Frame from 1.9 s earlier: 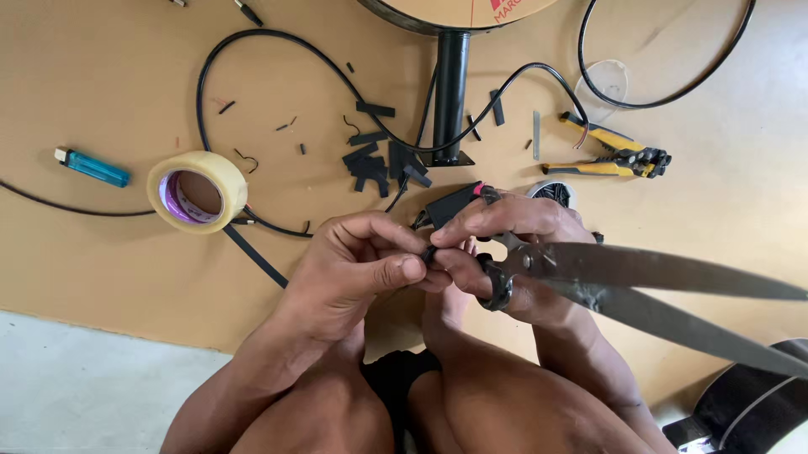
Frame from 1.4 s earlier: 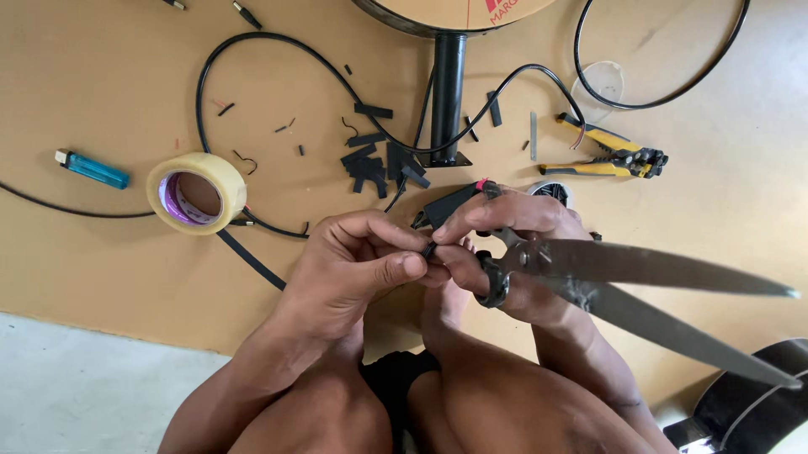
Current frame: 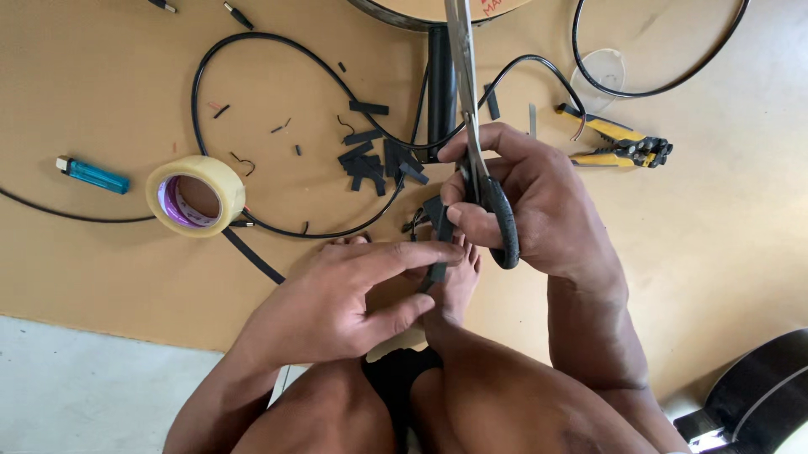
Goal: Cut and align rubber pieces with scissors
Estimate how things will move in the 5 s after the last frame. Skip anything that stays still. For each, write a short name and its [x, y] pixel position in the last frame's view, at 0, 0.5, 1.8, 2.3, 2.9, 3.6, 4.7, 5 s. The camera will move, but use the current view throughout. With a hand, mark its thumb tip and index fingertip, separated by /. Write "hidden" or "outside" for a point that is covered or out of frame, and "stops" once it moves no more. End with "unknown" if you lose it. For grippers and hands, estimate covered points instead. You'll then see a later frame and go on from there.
large black-handled scissors: [473, 136] [460, 142] [499, 281] [489, 280] [486, 278] [485, 279] [466, 180] [466, 185]
black rubber strip with stacked pieces: [439, 246] [428, 255] [418, 250] [427, 253] [427, 254] [429, 255] [414, 225] [421, 220]
left hand: [429, 302]/[460, 254] [412, 290]/[448, 244] [393, 299]/[438, 236] [412, 300]/[450, 234] [414, 299]/[449, 231] [416, 301]/[454, 236] [405, 257]/[425, 203] [403, 265]/[431, 204]
right hand: [447, 215]/[446, 162] [438, 219]/[433, 166] [537, 339]/[502, 286] [521, 338]/[497, 287] [521, 336]/[489, 281] [518, 334]/[489, 286] [404, 252]/[453, 195] [412, 240]/[454, 194]

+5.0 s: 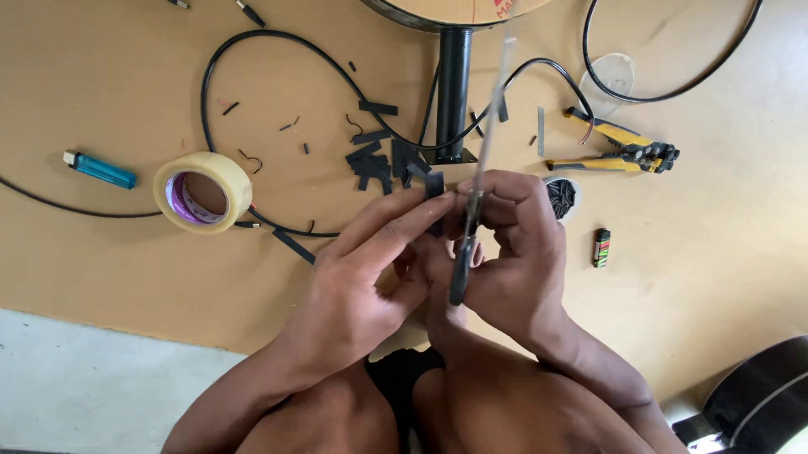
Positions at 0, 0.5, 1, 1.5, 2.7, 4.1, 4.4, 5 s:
large black-handled scissors: [480, 183] [516, 253] [500, 277] [495, 276] [560, 136] [450, 179] [449, 179] [437, 183]
black rubber strip with stacked pieces: [434, 217] [387, 227] [429, 249] [437, 251] [411, 259] [419, 240] [417, 237] [412, 233]
left hand: [414, 262]/[445, 201] [378, 268]/[396, 195] [404, 293]/[446, 226] [415, 295]/[459, 228] [406, 274]/[437, 216] [404, 247]/[381, 195] [405, 253]/[413, 206] [405, 249]/[403, 208]
right hand: [424, 238]/[468, 192] [538, 328]/[502, 259] [533, 341]/[505, 286] [529, 335]/[499, 284] [501, 220]/[523, 161] [427, 263]/[442, 207] [425, 262]/[440, 203] [421, 255]/[446, 189]

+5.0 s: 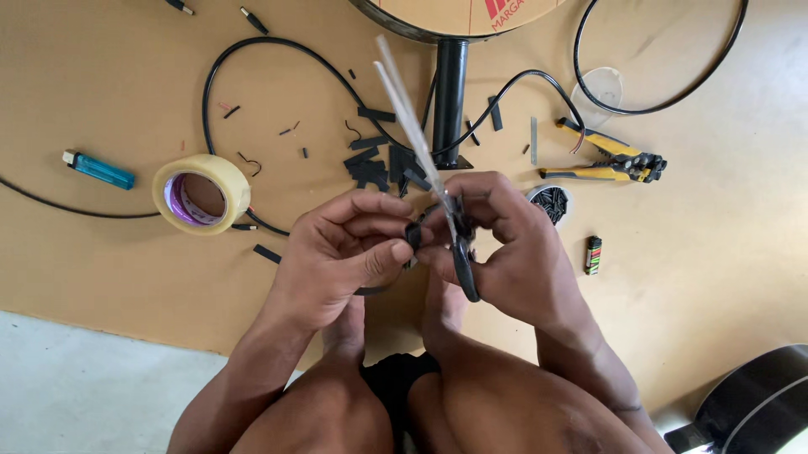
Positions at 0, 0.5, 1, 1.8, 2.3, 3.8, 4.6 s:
large black-handled scissors: [438, 189] [449, 261] [423, 255] [478, 169] [517, 143] [532, 269] [497, 265]
black rubber strip with stacked pieces: [413, 237] [409, 235] [407, 241] [425, 255] [440, 232] [405, 236] [438, 241]
left hand: [406, 252]/[404, 213] [401, 232]/[399, 201] [400, 225]/[388, 202] [420, 268]/[396, 244] [426, 255]/[425, 237] [395, 281]/[419, 212] [427, 289]/[454, 223]
right hand: [421, 258]/[446, 195] [410, 275]/[446, 219] [405, 257]/[432, 214] [438, 251]/[457, 196] [457, 228]/[489, 179] [566, 334]/[532, 271] [530, 319]/[497, 260]

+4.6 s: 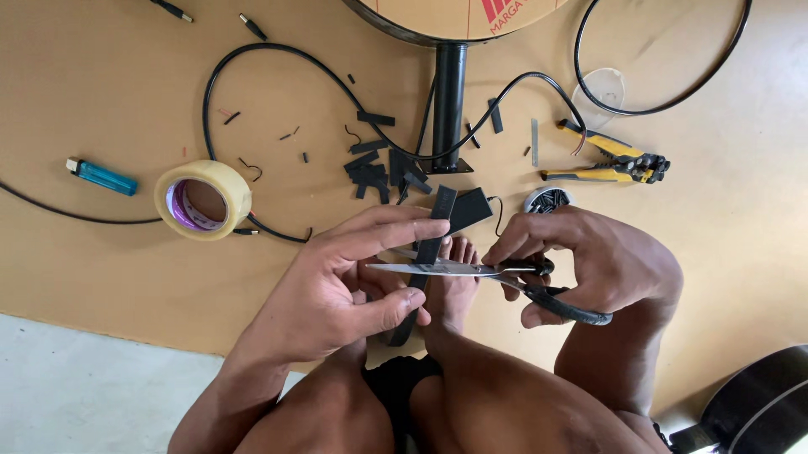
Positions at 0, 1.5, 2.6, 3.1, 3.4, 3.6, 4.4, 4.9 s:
large black-handled scissors: [490, 271] [491, 279] [515, 150] [480, 164] [490, 169] [503, 207] [465, 271] [432, 271]
black rubber strip with stacked pieces: [428, 250] [413, 258] [430, 263] [414, 254] [413, 253] [417, 255] [410, 243] [403, 240]
left hand: [418, 297]/[444, 231] [403, 298]/[425, 216] [420, 294]/[455, 246] [412, 258]/[408, 182] [400, 262]/[403, 244] [410, 267]/[400, 257] [408, 252]/[397, 240] [400, 242]/[394, 232]
right hand: [522, 326]/[489, 267] [523, 338]/[491, 276] [454, 222]/[492, 165] [433, 238]/[464, 184] [423, 249]/[465, 197] [422, 257]/[461, 207] [409, 295]/[448, 213] [397, 282]/[438, 211]

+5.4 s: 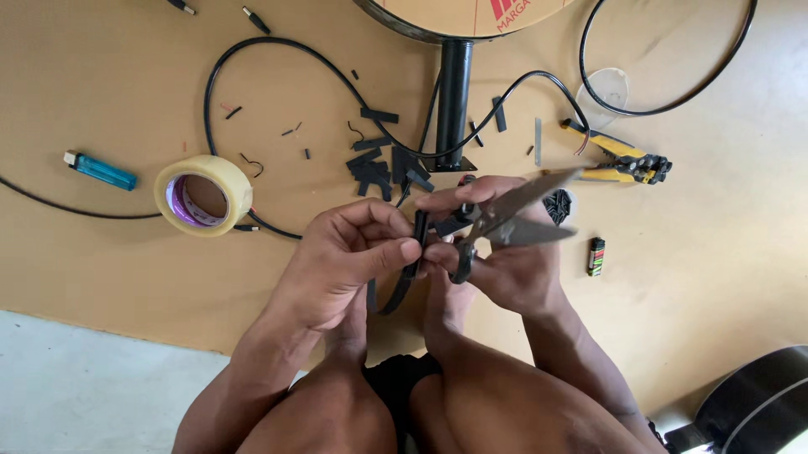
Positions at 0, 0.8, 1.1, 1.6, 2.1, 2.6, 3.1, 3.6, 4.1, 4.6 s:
large black-handled scissors: [495, 222] [540, 211] [521, 243] [450, 256] [443, 258] [544, 185] [533, 186] [537, 189] [564, 223] [587, 281]
black rubber strip with stacked pieces: [418, 245] [427, 249] [426, 251] [412, 239] [418, 235] [420, 247] [437, 305] [442, 291] [439, 283] [437, 278]
left hand: [415, 249]/[406, 241] [417, 266]/[413, 254] [421, 267]/[413, 256] [409, 236]/[399, 228] [416, 242]/[407, 234] [415, 261]/[402, 254] [420, 318]/[414, 306] [425, 310]/[419, 300] [424, 308]/[419, 294] [422, 299]/[417, 285]
right hand: [435, 254]/[471, 200] [444, 244]/[485, 199] [442, 255]/[481, 212] [410, 275]/[456, 204] [406, 261]/[452, 207] [454, 253]/[487, 188] [460, 296]/[466, 229] [462, 293]/[476, 221] [456, 288]/[493, 226] [492, 278]/[502, 242]

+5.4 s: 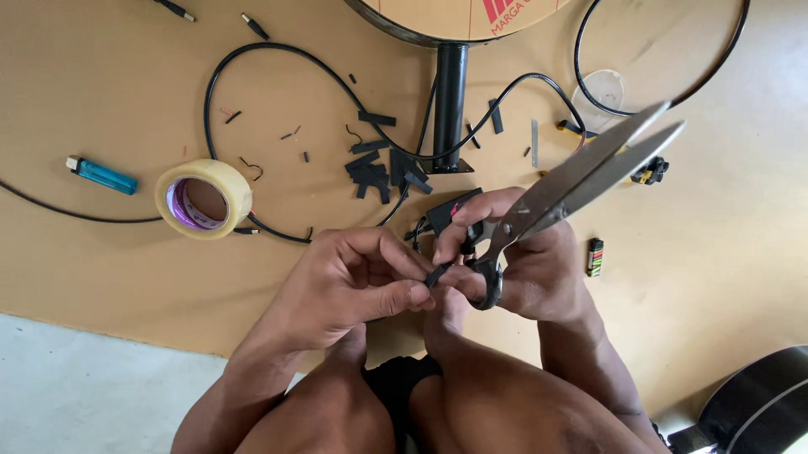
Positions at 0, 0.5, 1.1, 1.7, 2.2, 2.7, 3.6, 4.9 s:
large black-handled scissors: [537, 208] [547, 173] [555, 149] [530, 146] [497, 145] [476, 151] [473, 151] [510, 265]
black rubber strip with stacked pieces: [437, 274] [442, 268] [440, 230] [438, 234] [438, 235] [427, 264] [436, 274] [402, 233]
left hand: [422, 297]/[419, 284] [425, 281]/[423, 276] [435, 242]/[419, 232] [421, 252]/[421, 249] [426, 257]/[443, 252] [421, 293]/[454, 252] [425, 303]/[466, 267] [356, 256]/[408, 222]
right hand: [450, 279]/[466, 221] [456, 262]/[479, 204] [469, 222]/[496, 175] [459, 222]/[483, 172] [449, 223]/[463, 170] [445, 230]/[453, 176] [454, 241]/[447, 192] [544, 329]/[498, 252]

